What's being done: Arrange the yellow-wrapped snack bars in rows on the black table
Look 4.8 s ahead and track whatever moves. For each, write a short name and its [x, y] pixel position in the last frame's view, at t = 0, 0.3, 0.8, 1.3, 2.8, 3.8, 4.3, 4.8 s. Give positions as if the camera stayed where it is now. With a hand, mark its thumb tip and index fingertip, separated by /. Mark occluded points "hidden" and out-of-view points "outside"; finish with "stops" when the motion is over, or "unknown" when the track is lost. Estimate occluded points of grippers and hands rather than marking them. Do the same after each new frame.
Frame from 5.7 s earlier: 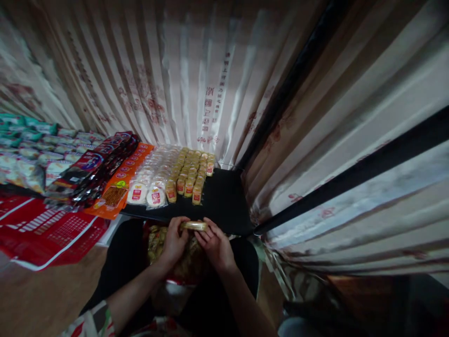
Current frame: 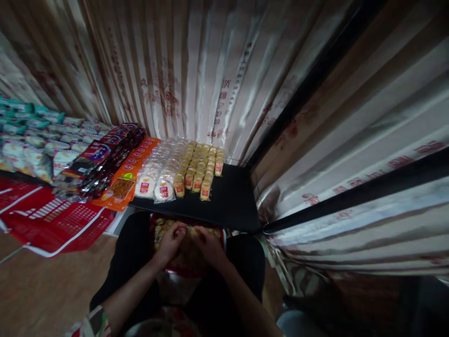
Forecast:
yellow-wrapped snack bar: [191, 234] [198, 226] [211, 210] [221, 199] [219, 172] stops
left hand: [186, 230]/[187, 228] [195, 232]/[195, 229] [205, 221]/[207, 214] [218, 214]/[221, 203] [225, 181]/[221, 176] [226, 195]/[224, 186] [192, 240]/[195, 232] [177, 244]/[181, 239]
right hand: [193, 236]/[191, 229] [203, 223]/[201, 217] [214, 215]/[214, 209] [224, 200]/[222, 196] [222, 173]/[221, 170] [225, 184]/[226, 179] [198, 232]/[191, 225] [182, 232]/[180, 229]

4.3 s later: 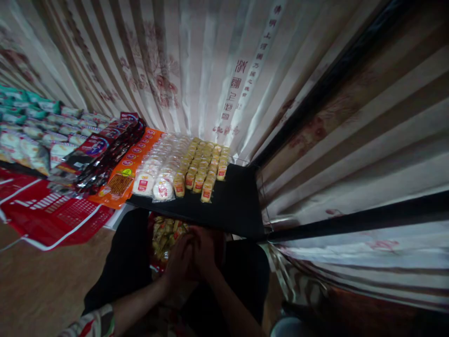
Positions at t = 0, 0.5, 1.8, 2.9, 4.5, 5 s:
yellow-wrapped snack bar: hidden hidden [226, 207] [223, 175] stops
left hand: [190, 244]/[194, 235] [175, 244]/[180, 239] [221, 215]/[222, 210] [226, 188]/[224, 181] [194, 257]/[195, 248] [195, 256]/[197, 250]
right hand: [196, 235]/[190, 227] [180, 232]/[179, 229] [228, 210]/[230, 201] [226, 178]/[226, 172] unknown

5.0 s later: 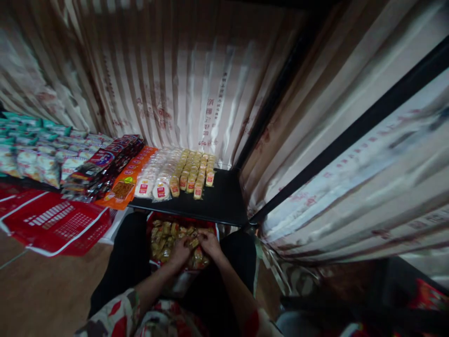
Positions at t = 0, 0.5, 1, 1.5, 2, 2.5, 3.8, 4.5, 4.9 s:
yellow-wrapped snack bar: [194, 242] [196, 230] [201, 209] [217, 191] [213, 178] [210, 178] stops
left hand: [192, 245]/[193, 241] [188, 223]/[191, 229] [200, 212]/[199, 212] [211, 205]/[210, 203] [214, 190]/[212, 186] [212, 189]/[209, 184] [208, 237]/[212, 237] unknown
right hand: [200, 235]/[196, 233] [202, 230]/[202, 221] [207, 210]/[209, 204] [216, 194]/[215, 192] [214, 184]/[215, 178] [210, 183]/[209, 176] [207, 233]/[202, 232] [208, 231]/[205, 231] [207, 226]/[201, 226]

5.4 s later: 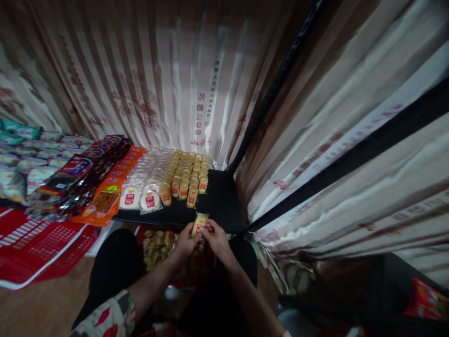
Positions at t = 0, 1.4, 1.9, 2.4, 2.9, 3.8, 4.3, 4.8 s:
yellow-wrapped snack bar: [200, 225] [200, 189] stops
yellow-wrapped snack bar: hidden hidden hidden hidden hidden hidden [194, 251] [195, 237]
left hand: [202, 233]/[202, 225] [206, 211]/[208, 205] [205, 214]/[209, 207] [177, 253]/[180, 255] [183, 275]/[186, 271] [183, 264]/[184, 265] [190, 259]/[190, 252] [189, 240]/[186, 234]
right hand: [201, 228]/[200, 223] [202, 191]/[205, 190] [202, 191]/[204, 190] [191, 232]/[188, 233] [188, 262]/[186, 260] [193, 257]/[189, 259] [199, 249]/[196, 250] [201, 236]/[201, 227]

